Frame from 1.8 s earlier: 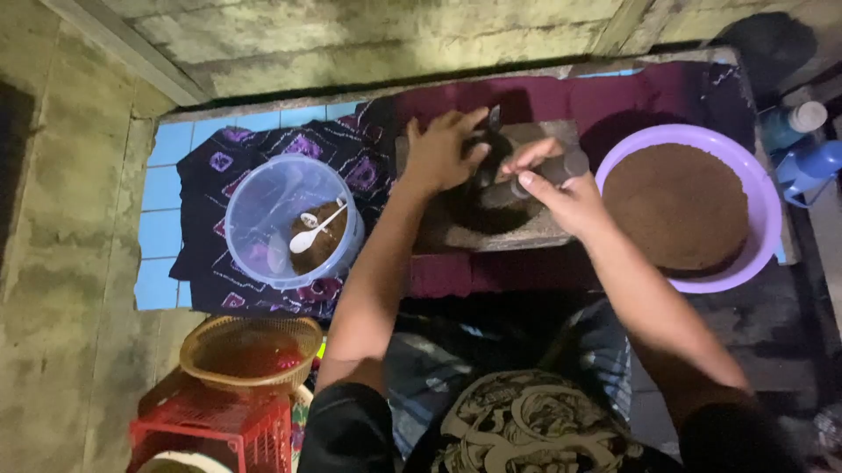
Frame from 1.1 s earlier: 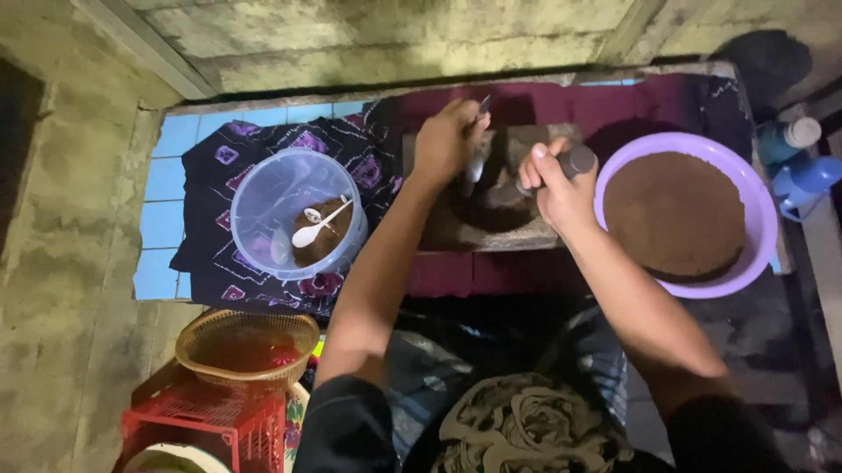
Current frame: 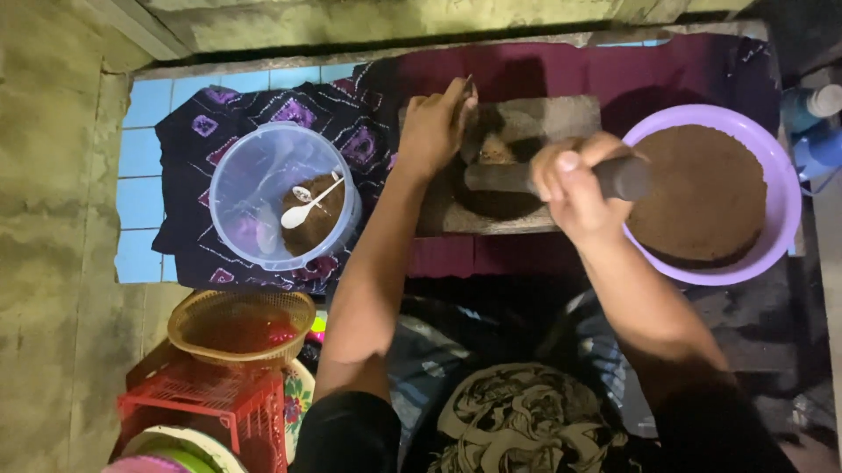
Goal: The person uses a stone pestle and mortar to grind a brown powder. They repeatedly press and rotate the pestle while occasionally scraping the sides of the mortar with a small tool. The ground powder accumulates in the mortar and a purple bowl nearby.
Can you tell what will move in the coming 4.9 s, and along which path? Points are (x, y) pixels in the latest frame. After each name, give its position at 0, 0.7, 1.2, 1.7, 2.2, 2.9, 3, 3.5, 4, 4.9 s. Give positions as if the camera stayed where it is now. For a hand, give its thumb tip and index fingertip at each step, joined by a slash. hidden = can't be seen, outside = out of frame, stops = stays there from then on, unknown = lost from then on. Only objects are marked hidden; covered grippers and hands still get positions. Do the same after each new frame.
dark cylindrical pestle: (553, 179) (580, 169) (579, 184) (530, 168) (566, 163) (564, 170) (577, 171) (588, 190) (577, 156) (537, 165)
right hand: (554, 161)/(571, 175) (603, 147)/(614, 167) (582, 177)/(593, 184) (522, 143)/(539, 164) (543, 137)/(553, 169) (567, 143)/(578, 165) (584, 139)/(597, 159) (605, 175)/(623, 178) (594, 133)/(611, 139) (536, 136)/(554, 154)

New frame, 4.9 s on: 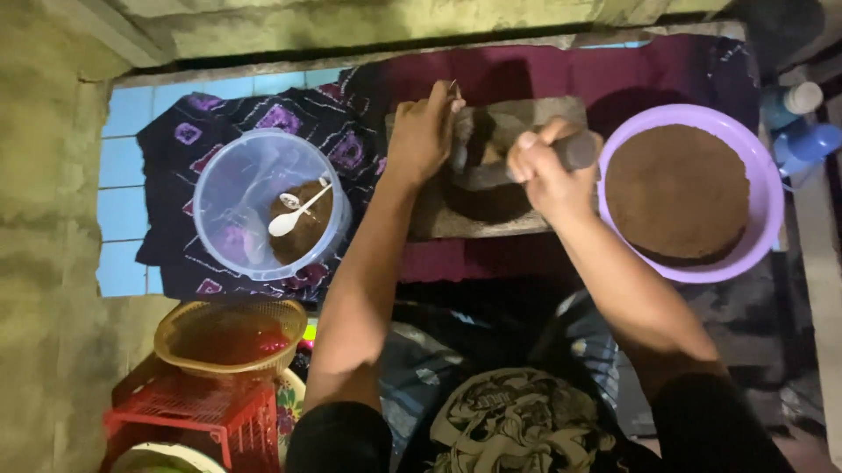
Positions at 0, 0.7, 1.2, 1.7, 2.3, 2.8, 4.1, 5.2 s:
dark cylindrical pestle: (526, 166) (539, 140) (561, 162) (576, 183) (587, 162) (576, 170) (557, 162) (557, 158)
metal spoon: (458, 131) (461, 142) (463, 142) (465, 142) (467, 144) (466, 141) (430, 136) (459, 157)
left hand: (458, 103)/(453, 98) (464, 116)/(458, 110) (469, 135)/(457, 132) (472, 136)/(465, 128) (470, 137)/(458, 135) (470, 115)/(458, 117) (431, 133)/(451, 136) (435, 177)/(437, 170)
right hand: (525, 136)/(543, 154) (533, 102)/(548, 129) (565, 139)/(579, 159) (594, 166)/(609, 170) (622, 122)/(624, 132) (609, 178)/(590, 148) (606, 182)/(609, 151) (605, 176)/(606, 150)

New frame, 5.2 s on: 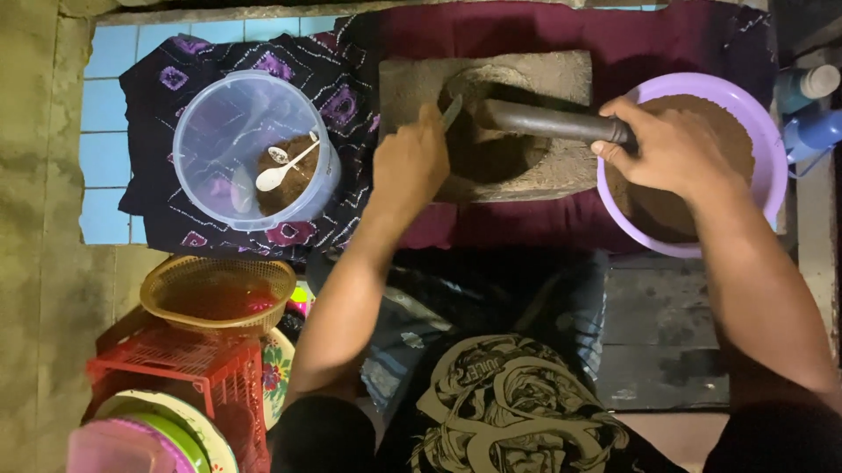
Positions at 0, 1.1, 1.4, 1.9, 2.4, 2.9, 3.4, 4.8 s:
metal spoon: (450, 116) (468, 119) (469, 123) (471, 121) (466, 127) (467, 116) stops
left hand: (424, 136)/(427, 129) (463, 136)/(458, 138) (466, 138)/(459, 141) (468, 135)/(459, 138) (463, 135)/(458, 140) (471, 133)/(462, 126) (456, 136)/(457, 137) (468, 129)/(461, 143)
right hand: (600, 145)/(604, 117) (598, 145)/(601, 117) (600, 146)/(602, 117) (596, 145)/(602, 114) (599, 145)/(600, 114) (610, 126)/(610, 109) (605, 121)/(610, 110) (599, 129)/(604, 112)

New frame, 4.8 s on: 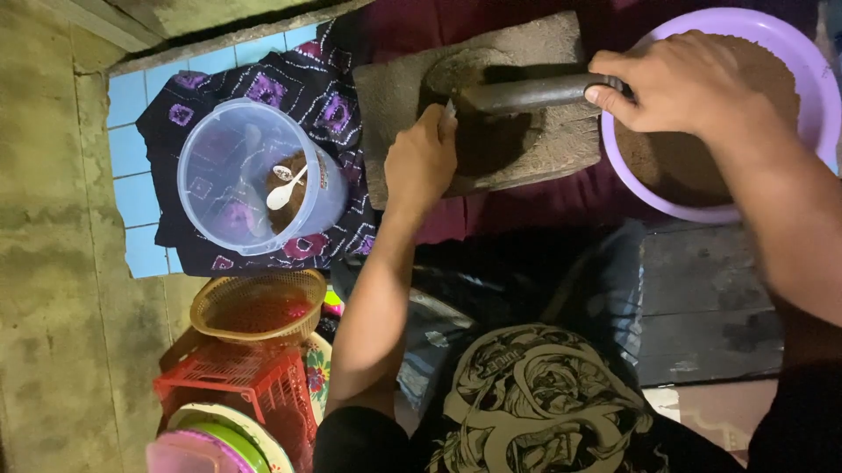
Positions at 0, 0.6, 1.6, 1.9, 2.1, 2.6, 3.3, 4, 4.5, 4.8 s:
dark cylindrical pestle: (539, 92) (544, 89) (544, 68) (544, 70) (544, 71) stops
left hand: (447, 120)/(444, 135) (449, 121)/(443, 138) (450, 122)/(444, 130) (447, 119)/(444, 123) (453, 120)/(445, 125) (452, 121)/(445, 127) (451, 122)/(447, 129) (459, 120)/(454, 97) (454, 117)/(449, 129) (453, 116)/(449, 128)
right hand: (593, 95)/(600, 73) (600, 90)/(609, 78) (608, 54)/(613, 62) (606, 58)/(621, 69) (606, 56)/(622, 66) (601, 54)/(627, 68) (588, 89)/(605, 60) (593, 83)/(606, 91) stops

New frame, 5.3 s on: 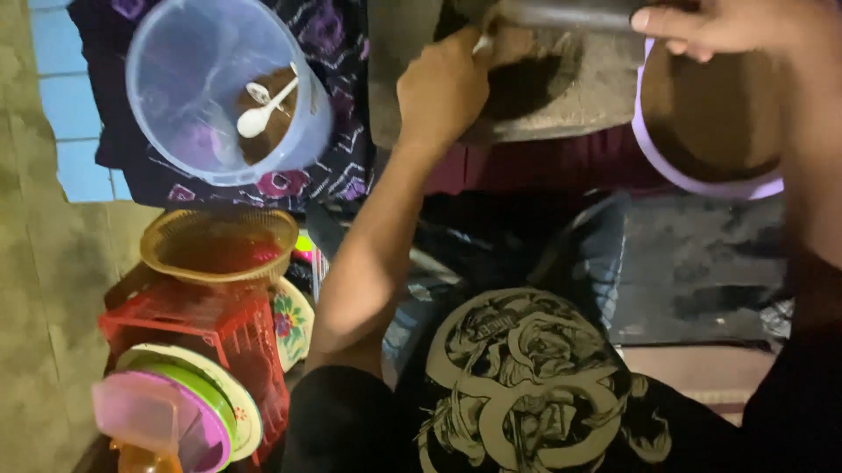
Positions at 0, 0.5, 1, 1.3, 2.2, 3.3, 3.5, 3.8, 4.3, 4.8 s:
dark cylindrical pestle: (579, 16) (579, 17) (574, 18) (574, 14) (564, 37) (577, 34) (589, 38) (597, 33) (592, 43) (577, 68)
metal spoon: (482, 45) (483, 30) (375, 70) outside (398, 35) (428, 67) (424, 37) (427, 32) (419, 28) (432, 25)
left hand: (476, 51)/(475, 61) (478, 35)/(474, 53) (436, 45)/(449, 80) outside (388, 30)/(406, 17) (430, 66)/(431, 66) (429, 30)/(431, 32) (432, 25)/(431, 33) (430, 25)/(437, 25) (427, 23)/(438, 23)
right hand: (636, 21)/(661, 44) (629, 25)/(683, 52) (617, 30)/(657, 39) (619, 29)/(673, 37) (605, 62)/(623, 22) (613, 67)/(648, 35) (651, 57)/(666, 4) outside outside/(620, 27) (557, 28)/(583, 81)

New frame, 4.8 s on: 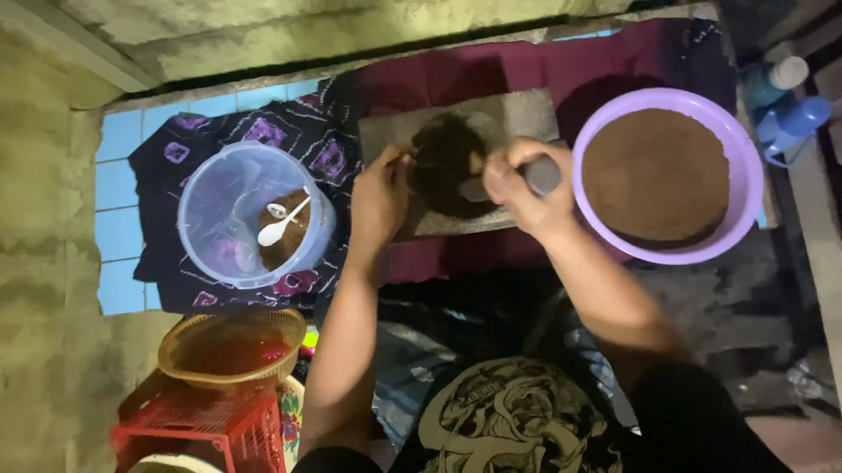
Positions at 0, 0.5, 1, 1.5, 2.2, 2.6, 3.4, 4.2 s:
dark cylindrical pestle: (508, 184) (508, 183) (508, 183) (513, 182) (505, 173) (514, 164) (517, 156) (529, 186)
metal spoon: (409, 159) (411, 159) (412, 160) (415, 158) (425, 161) (426, 158) (424, 149) (421, 150)
right hand: (488, 162)/(515, 191) (490, 167)/(519, 199) (495, 172)/(522, 207) (490, 161)/(512, 188) (503, 155)/(523, 177) (520, 141)/(538, 159) (512, 131)/(530, 155) (504, 163)/(529, 191)

